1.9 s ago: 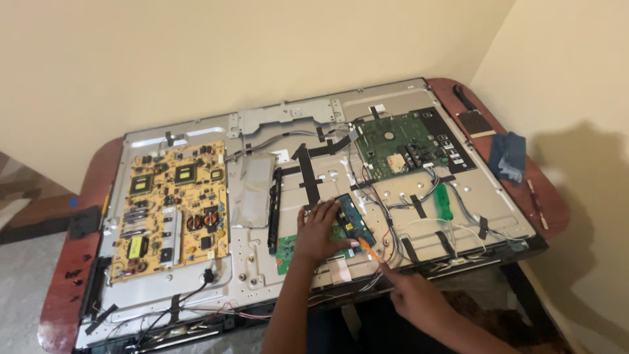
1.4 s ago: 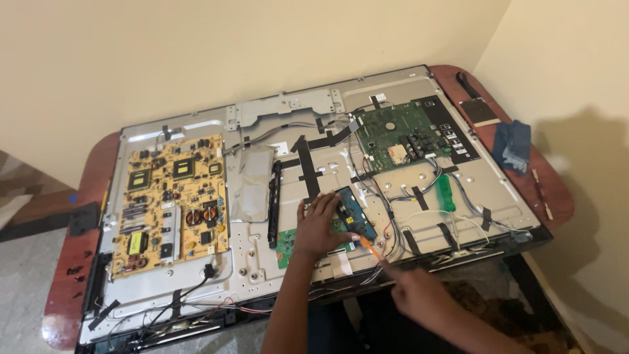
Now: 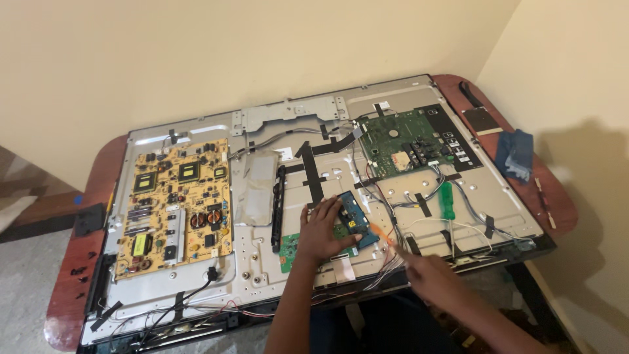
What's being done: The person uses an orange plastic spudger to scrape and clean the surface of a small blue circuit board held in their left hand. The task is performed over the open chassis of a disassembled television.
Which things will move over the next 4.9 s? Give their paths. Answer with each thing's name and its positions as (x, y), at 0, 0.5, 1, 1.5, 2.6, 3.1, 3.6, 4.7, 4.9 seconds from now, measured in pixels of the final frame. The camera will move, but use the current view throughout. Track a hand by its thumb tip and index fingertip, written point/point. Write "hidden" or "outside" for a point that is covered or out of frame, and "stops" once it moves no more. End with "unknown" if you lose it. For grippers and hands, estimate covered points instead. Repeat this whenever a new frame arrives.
orange plastic spudger: (388, 242) (375, 244) (368, 236) (367, 240) (368, 235) (368, 235) (368, 235) (365, 234) (362, 229)
left hand: (360, 240)/(338, 201) (359, 242)/(339, 201) (360, 243)/(338, 201) (360, 242)/(337, 201) (359, 241)/(335, 202) (357, 238)/(328, 198) (357, 240)/(326, 196) (357, 240)/(329, 199) (355, 240)/(330, 200)
right hand: (411, 279)/(394, 246) (398, 275)/(383, 245) (385, 274)/(375, 239) (375, 273)/(371, 239) (380, 263)/(369, 231) (380, 262)/(368, 231) (379, 262)/(368, 232) stops

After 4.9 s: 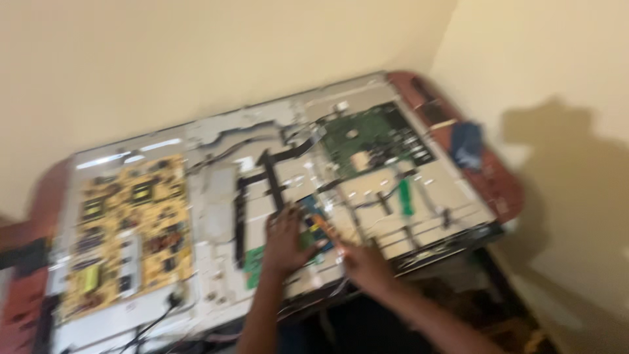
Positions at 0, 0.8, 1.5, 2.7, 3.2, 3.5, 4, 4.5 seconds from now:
orange plastic spudger: (329, 232) (335, 213) (330, 228) (346, 258) (344, 243) (343, 238) (335, 218) (327, 211)
left hand: (324, 244)/(295, 206) (332, 249)/(298, 208) (331, 245)/(304, 203) (331, 253)/(302, 210) stops
right hand: (345, 260)/(335, 237) (349, 240)/(330, 220) (350, 259)/(337, 226) (373, 301)/(356, 257) (367, 274)/(347, 245) (367, 272)/(342, 235) (344, 228)/(349, 222) (337, 223)/(325, 209)

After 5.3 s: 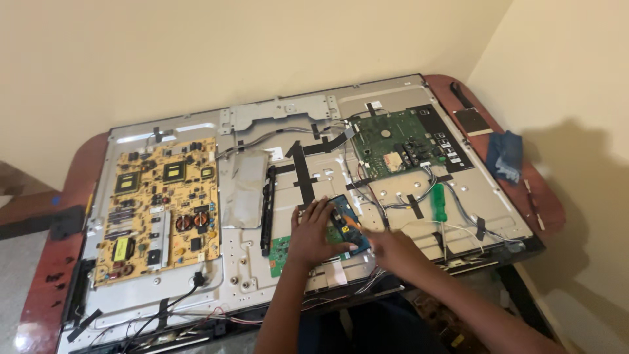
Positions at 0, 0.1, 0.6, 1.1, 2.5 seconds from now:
orange plastic spudger: (361, 230) (348, 214) (366, 241) (368, 242) (352, 214)
right hand: (375, 258)/(359, 229) (355, 243)/(346, 221) (385, 279)/(370, 241) (389, 278)/(370, 244) (364, 245)/(353, 217)

